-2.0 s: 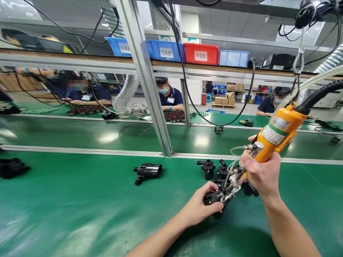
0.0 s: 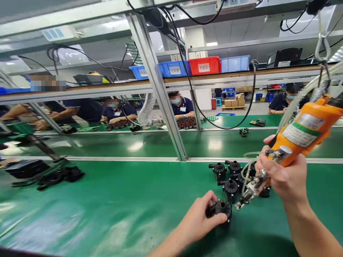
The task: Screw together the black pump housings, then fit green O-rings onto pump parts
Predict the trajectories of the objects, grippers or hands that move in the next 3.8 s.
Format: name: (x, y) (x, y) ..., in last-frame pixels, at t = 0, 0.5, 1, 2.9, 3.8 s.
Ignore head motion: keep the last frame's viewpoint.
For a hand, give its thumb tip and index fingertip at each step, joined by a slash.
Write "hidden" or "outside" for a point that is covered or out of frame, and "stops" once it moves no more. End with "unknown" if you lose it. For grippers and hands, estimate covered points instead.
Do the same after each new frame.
orange electric screwdriver: hidden (281, 141) (264, 146) (281, 143) (281, 143)
black pump housing: (221, 211) (227, 213) (227, 213) (211, 217) (235, 143)
black pump housing: (264, 191) (264, 191) (264, 191) (264, 191) (253, 143)
left hand: (223, 215)/(217, 206) (232, 217)/(228, 210) (232, 217)/(231, 209) (221, 222)/(211, 211) (238, 148)/(237, 139)

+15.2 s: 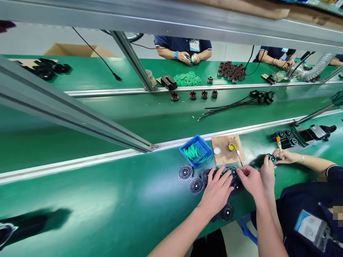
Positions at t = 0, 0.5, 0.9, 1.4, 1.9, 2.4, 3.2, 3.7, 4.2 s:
round black pump part: (233, 173) (234, 172) (236, 176) (237, 176) (237, 179) (235, 177) (232, 174) (228, 176) (249, 182)
green O-ring: (232, 171) (235, 172) (236, 176) (237, 176) (237, 179) (234, 177) (232, 174) (229, 176) (253, 181)
left hand: (232, 187)/(235, 178) (240, 194)/(234, 177) (237, 197)/(233, 182) (235, 197)/(234, 181) (231, 186)/(237, 178) (232, 179)/(231, 181) (227, 189)/(231, 181) (224, 179)/(232, 166) (208, 171)/(211, 168)
right hand: (238, 168)/(238, 173) (241, 173)/(236, 167) (244, 182)/(238, 177) (243, 187)/(237, 183) (241, 189)/(238, 191) (240, 189)/(230, 185) (238, 185)/(229, 181) (239, 182)/(233, 174) (252, 188)/(254, 174)

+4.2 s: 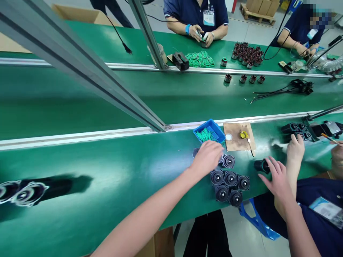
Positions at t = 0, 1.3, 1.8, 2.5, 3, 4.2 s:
round black pump part: (263, 166) (279, 159) stops
round black pump part: (243, 183) (243, 183) (243, 183) (232, 178) (233, 178) (229, 175)
green O-ring: (266, 166) (282, 160) stops
green O-ring: hidden (221, 152) (228, 175) (231, 175) (233, 176) (229, 175)
left hand: (222, 153)/(224, 152) (220, 189)/(223, 169) (227, 200)/(227, 193) (232, 199)/(228, 191) (237, 211)/(230, 188) (211, 171)/(211, 169)
right hand: (262, 173)/(265, 160) (225, 150)/(226, 146) (235, 176)/(240, 188) (232, 188)/(233, 171) (235, 185)/(236, 177) (231, 161)/(229, 159)

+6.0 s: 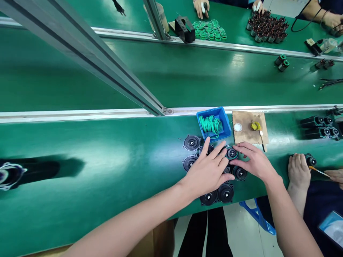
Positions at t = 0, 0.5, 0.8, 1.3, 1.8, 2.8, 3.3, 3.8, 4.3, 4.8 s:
round black pump part: (232, 153) (235, 154) (245, 154) (245, 151) (246, 150) hidden hidden (245, 152) stops
green O-ring: (232, 153) (236, 155) (245, 155) (246, 152) (247, 150) hidden hidden (246, 152) stops
green O-ring: hidden hidden hidden hidden hidden hidden (222, 133) (221, 177) (229, 172) (231, 169)
left hand: (235, 178)/(226, 164) (233, 174)/(232, 153) (238, 152)/(242, 154) (240, 151)/(245, 152) (242, 155)/(244, 155) (175, 200)/(179, 195) (193, 205)/(197, 200) (223, 201)/(219, 195) (232, 197)/(228, 182) (227, 193)/(229, 172)
right hand: (232, 162)/(231, 149) (242, 163)/(240, 157) (248, 162)/(247, 160) (246, 163)/(245, 163) (242, 161)/(238, 158) (228, 147)/(226, 148) (228, 136)/(229, 140) (271, 126)/(272, 134) (234, 180)/(233, 166) (234, 182)/(229, 181)

